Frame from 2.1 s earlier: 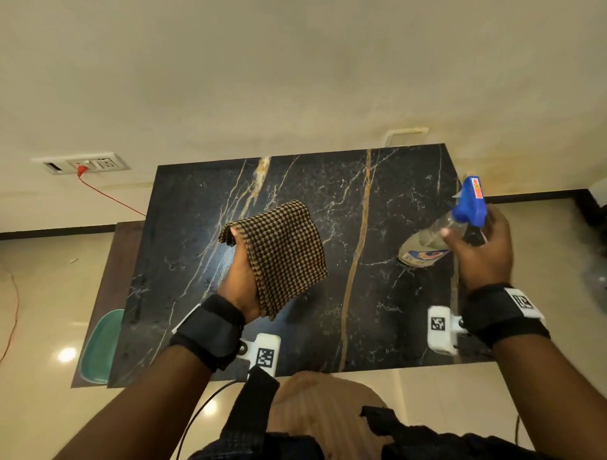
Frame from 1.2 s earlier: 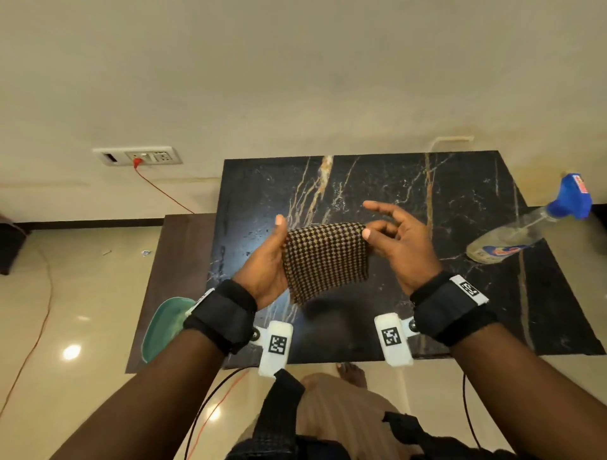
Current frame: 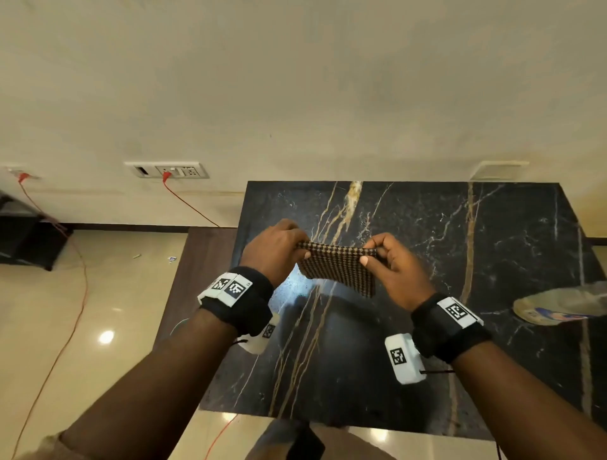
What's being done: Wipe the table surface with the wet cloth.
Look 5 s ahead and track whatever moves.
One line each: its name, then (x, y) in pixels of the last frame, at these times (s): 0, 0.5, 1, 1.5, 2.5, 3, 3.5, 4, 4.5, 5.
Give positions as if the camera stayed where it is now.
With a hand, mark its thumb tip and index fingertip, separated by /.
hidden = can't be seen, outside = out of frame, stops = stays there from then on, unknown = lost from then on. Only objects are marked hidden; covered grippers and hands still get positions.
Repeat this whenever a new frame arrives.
brown checkered cloth: (337, 266) (338, 216) (319, 196) (314, 196) (336, 191) (284, 199) (288, 208) (335, 222) (255, 237) (350, 243)
left hand: (309, 249)/(308, 241) (311, 198)/(317, 200) (270, 204)/(265, 182) (264, 247)/(238, 213) (264, 246)/(237, 213) (262, 246)/(237, 213) (256, 253)/(240, 229) (250, 251)/(238, 235) (233, 270)/(234, 250) (239, 272)/(229, 255)
right hand: (364, 259)/(364, 252) (358, 220)/(351, 208) (316, 219)/(318, 208) (298, 213)/(303, 189) (315, 207)/(329, 180) (269, 216)/(277, 188) (267, 226)/(277, 198) (314, 238)/(329, 214) (234, 261)/(239, 231) (325, 261)/(344, 237)

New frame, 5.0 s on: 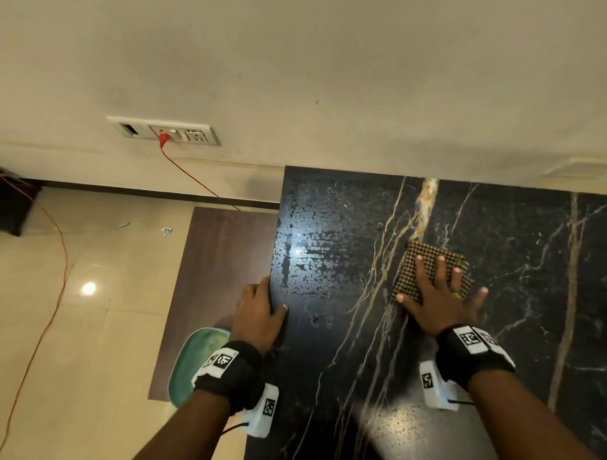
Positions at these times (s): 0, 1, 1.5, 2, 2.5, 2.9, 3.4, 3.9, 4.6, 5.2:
brown checkered cloth: (432, 272) (368, 300) (406, 332) (292, 342) (408, 375) (300, 408) (336, 433) (376, 458) (419, 459) (464, 453)
left hand: (283, 301)/(268, 273) (274, 311)/(271, 302) (280, 332)/(267, 313) (271, 373)/(265, 362) (270, 392)/(265, 388) (268, 446)/(261, 407) (263, 447)/(260, 419) outside/(266, 423) outside/(361, 439) outside/(372, 437)
right hand: (397, 292)/(418, 260) (335, 328)/(352, 283) (374, 357)/(394, 313) (269, 376)/(269, 335) (374, 403)/(390, 353) (273, 445)/(283, 389) outside/(313, 410) outside/(362, 431) outside/(407, 432) outside/(440, 425)

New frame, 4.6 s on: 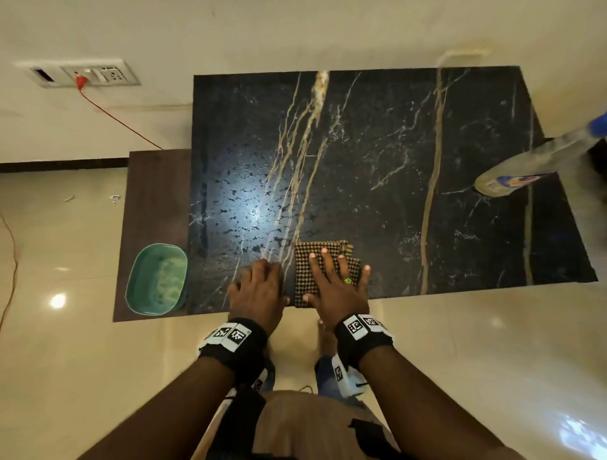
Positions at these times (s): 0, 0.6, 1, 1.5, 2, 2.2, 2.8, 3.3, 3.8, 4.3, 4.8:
brown checkered cloth: (325, 271) (358, 259) (402, 235) (321, 230) (398, 198) (329, 188) (396, 157) (355, 141) (328, 118) (392, 98) (336, 88)
left hand: (289, 298)/(278, 264) (311, 305)/(288, 263) (315, 288)/(293, 269) (304, 273)/(289, 254) (294, 220)/(285, 199) (291, 213)/(282, 192) (293, 179)/(287, 163) (303, 156)/(295, 137) (303, 139)/(300, 126) (306, 124)/(299, 106) (320, 134)/(291, 109)
right hand: (306, 293)/(315, 254) (335, 284)/(338, 242) (384, 255)/(394, 217) (304, 258)/(303, 218) (374, 216)/(388, 183) (307, 210)/(313, 171) (370, 177)/(383, 142) (338, 161)/(346, 125) (307, 141)/(313, 105) (372, 117)/(388, 87) (320, 108)/(327, 74)

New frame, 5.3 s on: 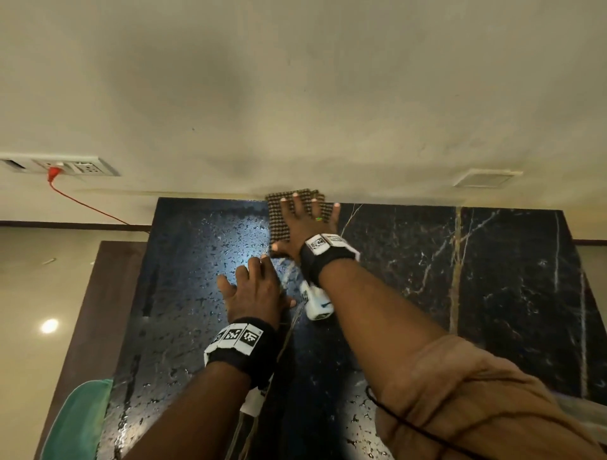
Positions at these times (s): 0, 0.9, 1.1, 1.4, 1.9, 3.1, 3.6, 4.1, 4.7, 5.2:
brown checkered cloth: (298, 218) (390, 248) (435, 254) (452, 267) (476, 319) (434, 447) outside outside outside hidden
clear spray bottle with blue trigger: (583, 414) (583, 414) (583, 414) (583, 414) (583, 414) (583, 414) (583, 414) (583, 414) outside (368, 384)
left hand: (296, 297)/(267, 258) (364, 326)/(346, 269) (361, 325)/(345, 269) (359, 324)/(344, 269) (359, 372)/(352, 313) outside/(371, 443) outside outside outside outside
right hand: (273, 248)/(283, 201) (359, 277)/(366, 228) (404, 280)/(419, 232) (409, 290)/(426, 241) (437, 341)/(456, 287) outside/(412, 401) outside outside outside (371, 428)/(374, 387)

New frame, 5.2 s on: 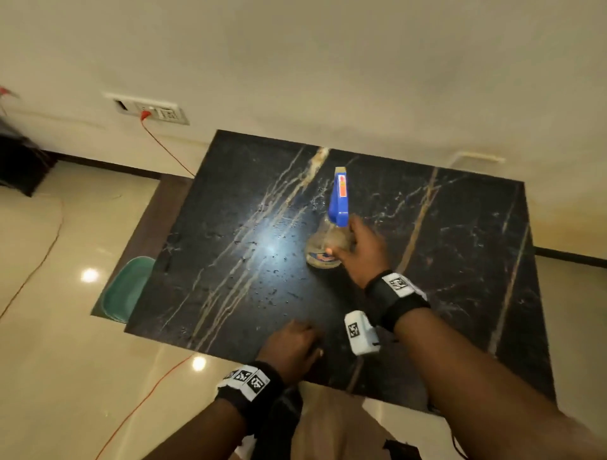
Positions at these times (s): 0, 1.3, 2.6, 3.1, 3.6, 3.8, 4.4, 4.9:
brown checkered cloth: hidden (465, 370) (479, 274) (489, 236) (438, 197) (479, 194) (470, 176) (501, 183)
clear spray bottle with blue trigger: (332, 228) (262, 222) stops
left hand: (322, 348)/(321, 340) (401, 373)/(404, 335) (379, 285)/(376, 251) (391, 255)/(384, 224) (396, 224)/(389, 200) (396, 219)/(387, 194) (420, 226)/(404, 196) (449, 257)/(446, 213)
right hand: (328, 252)/(335, 226) (434, 388)/(446, 347) (443, 286)/(466, 263) (458, 250)/(482, 230) (415, 213)/(429, 187) (453, 208)/(473, 187) (444, 192)/(459, 168) (474, 199)/(487, 174)

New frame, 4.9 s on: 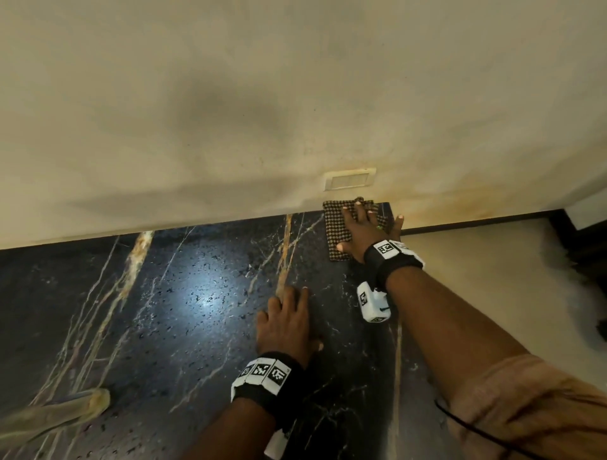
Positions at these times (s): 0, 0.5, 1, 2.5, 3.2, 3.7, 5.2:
brown checkered cloth: (352, 228) (315, 260) (366, 269) (338, 416) outside outside outside
left hand: (320, 339)/(304, 282) (321, 339)/(282, 284) (323, 340)/(289, 296) outside/(287, 427) outside outside outside
right hand: (339, 244)/(346, 207) (300, 294)/(305, 245) (341, 295)/(352, 248) outside/(329, 390) outside/(349, 442) outside outside

